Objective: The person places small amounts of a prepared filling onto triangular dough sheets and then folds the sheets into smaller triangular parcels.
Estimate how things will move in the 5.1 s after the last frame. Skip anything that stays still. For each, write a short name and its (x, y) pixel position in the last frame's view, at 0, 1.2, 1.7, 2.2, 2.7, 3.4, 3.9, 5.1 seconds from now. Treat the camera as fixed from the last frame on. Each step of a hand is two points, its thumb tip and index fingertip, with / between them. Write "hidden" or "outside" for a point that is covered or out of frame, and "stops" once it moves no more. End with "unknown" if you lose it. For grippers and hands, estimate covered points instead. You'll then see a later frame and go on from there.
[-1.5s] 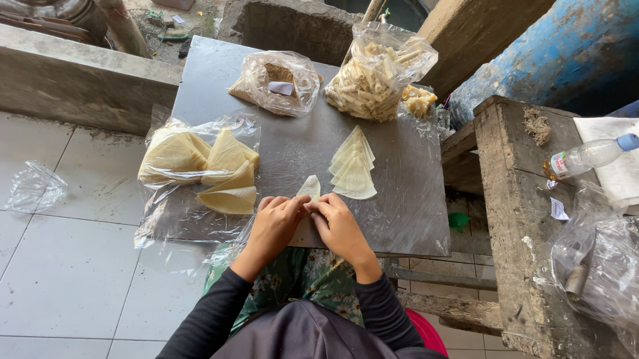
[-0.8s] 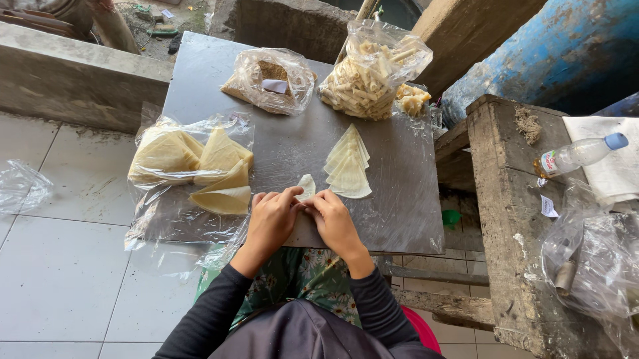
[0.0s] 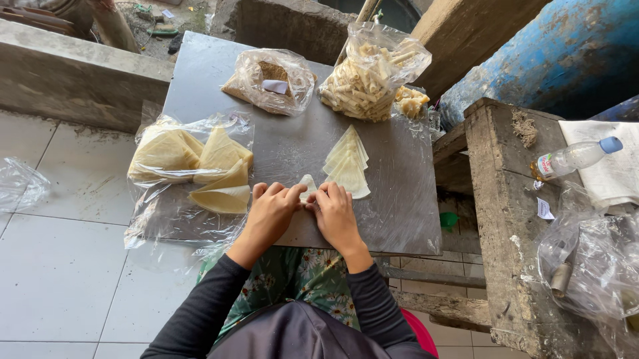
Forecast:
left hand: (300, 202)/(302, 188) (302, 199)/(301, 184) (301, 200)/(300, 185) (301, 195)/(289, 168) (286, 178)/(283, 152) (331, 193)/(328, 170) (329, 193)/(339, 171) (336, 196)/(333, 171)
right hand: (308, 206)/(312, 200) (312, 199)/(312, 195) (310, 201)/(314, 196) (309, 195)/(320, 186) (306, 192)/(309, 185) (360, 52)/(360, 53) (279, 95)/(272, 90) (278, 88)/(277, 86)

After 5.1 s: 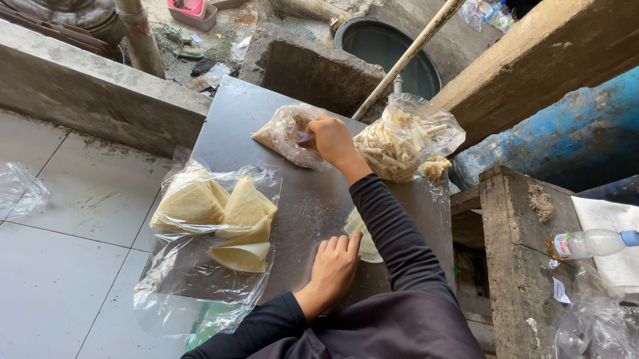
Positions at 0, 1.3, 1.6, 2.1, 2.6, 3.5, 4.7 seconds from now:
small white plastic scoop: (305, 137) (377, 241) (368, 243) (381, 217) (310, 128) stops
pale triangular dough sheet: (367, 248) (367, 248) (367, 248) (367, 248) (367, 248) (381, 245) (381, 245)
left hand: (358, 256)/(359, 230) (352, 251)/(355, 228) (352, 250)/(356, 227) (354, 249)/(359, 229) (357, 251)/(363, 231) (364, 248)/(370, 224) (363, 245)/(373, 224)
right hand: (310, 135)/(309, 132) (385, 244)/(384, 240) (379, 248)/(380, 252) (394, 222)/(401, 219) (330, 131)/(328, 123) (376, 251)/(380, 250) (367, 251)/(368, 244)

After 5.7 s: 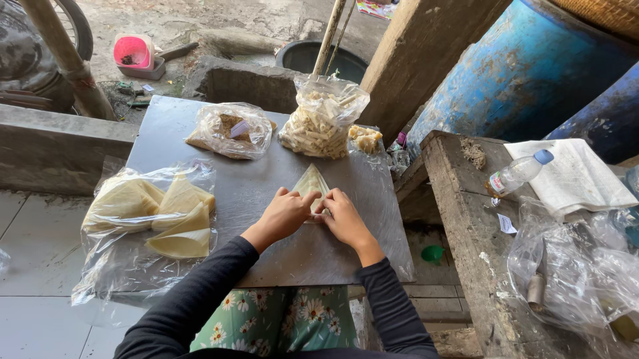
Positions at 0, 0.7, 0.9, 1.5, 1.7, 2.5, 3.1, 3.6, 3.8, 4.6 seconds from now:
pale triangular dough sheet: (316, 204) (312, 194) (313, 194) (316, 196) (316, 195) (315, 194) (315, 190) (315, 190) (316, 187) (312, 184)
left hand: (315, 216)/(316, 194) (310, 205)/(307, 181) (310, 204)/(311, 182) (315, 204)/(316, 185) (312, 200)/(316, 187) (313, 200)/(316, 186) (310, 194)/(309, 178) (315, 195)/(315, 179) (311, 188)/(309, 170) (312, 204)/(305, 161)
right hand: (318, 217)/(320, 211) (317, 205)/(325, 204) (318, 207)/(324, 203) (320, 207)/(321, 205) (319, 206)/(321, 204) (318, 203)/(321, 198) (318, 197)/(321, 193) (320, 198)/(318, 193) (317, 190)/(319, 185) (320, 181)/(326, 172)

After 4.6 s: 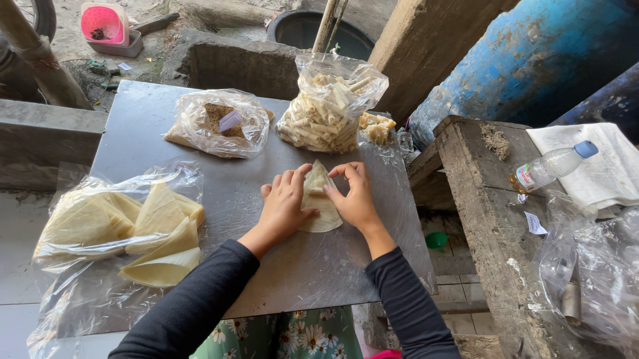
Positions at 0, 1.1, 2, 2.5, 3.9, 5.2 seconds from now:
small white plastic scoop: (230, 121) (230, 121) (230, 121) (234, 124) (234, 123) (321, 217)
pale triangular dough sheet: (316, 190) (330, 171) (368, 84) hidden hidden hidden
left hand: (316, 214)/(308, 165) (318, 214)/(307, 168) (306, 226)/(296, 187) (309, 226)/(300, 197) (308, 221)/(307, 213) (300, 217)/(303, 185)
right hand: (325, 187)/(332, 176) (341, 177)/(337, 174) (366, 85)/(371, 81) (241, 123)/(238, 106) (241, 122)/(240, 118) (330, 215)/(326, 216)

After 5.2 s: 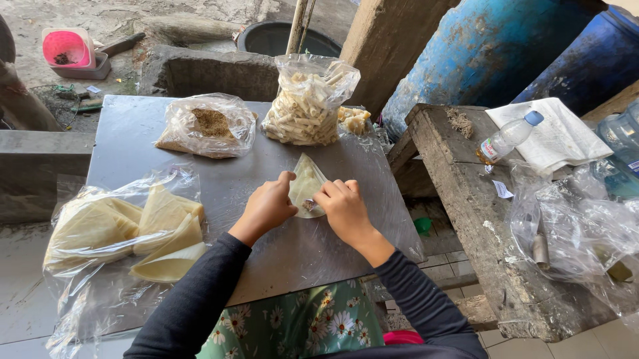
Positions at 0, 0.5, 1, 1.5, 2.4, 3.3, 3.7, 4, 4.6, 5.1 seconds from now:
small white plastic scoop: (313, 202) (319, 185) (220, 119) (220, 133) stops
left hand: (293, 207)/(292, 177) (291, 206)/(294, 176) (298, 204)/(296, 197) (302, 202)/(300, 179) (306, 205)/(306, 173) (309, 202)/(312, 184) (309, 200)/(308, 181) (306, 197)/(296, 171) (304, 196)/(297, 180) (312, 201)/(310, 181)
right hand: (321, 200)/(317, 202) (330, 183)/(329, 181) (227, 116)/(229, 111) (286, 135)/(283, 130) (318, 206)/(321, 200) (314, 218)/(312, 204) (315, 199)/(314, 196) (312, 198)/(317, 189) (311, 195)/(315, 195) (320, 205)/(322, 198)

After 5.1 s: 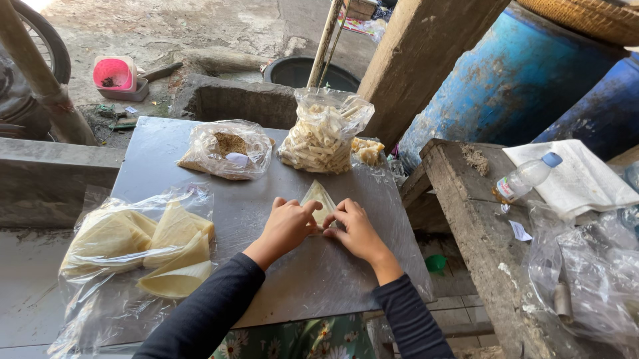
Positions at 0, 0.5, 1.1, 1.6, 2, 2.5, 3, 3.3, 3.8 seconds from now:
pale triangular dough sheet: (321, 215) (318, 207) (319, 209) (318, 212) (314, 206) (316, 202) (314, 197) (331, 170) hidden
left hand: (318, 228)/(318, 208) (310, 214)/(309, 194) (311, 216)/(308, 197) (311, 213)/(312, 196) (318, 232)/(301, 177) (312, 224)/(298, 180) (312, 224)/(298, 181) (313, 224)/(298, 181) (315, 234)/(305, 200)
right hand: (327, 233)/(329, 226) (322, 217)/(326, 213) (325, 218)/(328, 214) (325, 216)/(324, 212) (321, 199)/(329, 192) (338, 199)/(325, 197) (326, 202)/(326, 194) (340, 175)/(340, 169) (284, 133)/(280, 123)

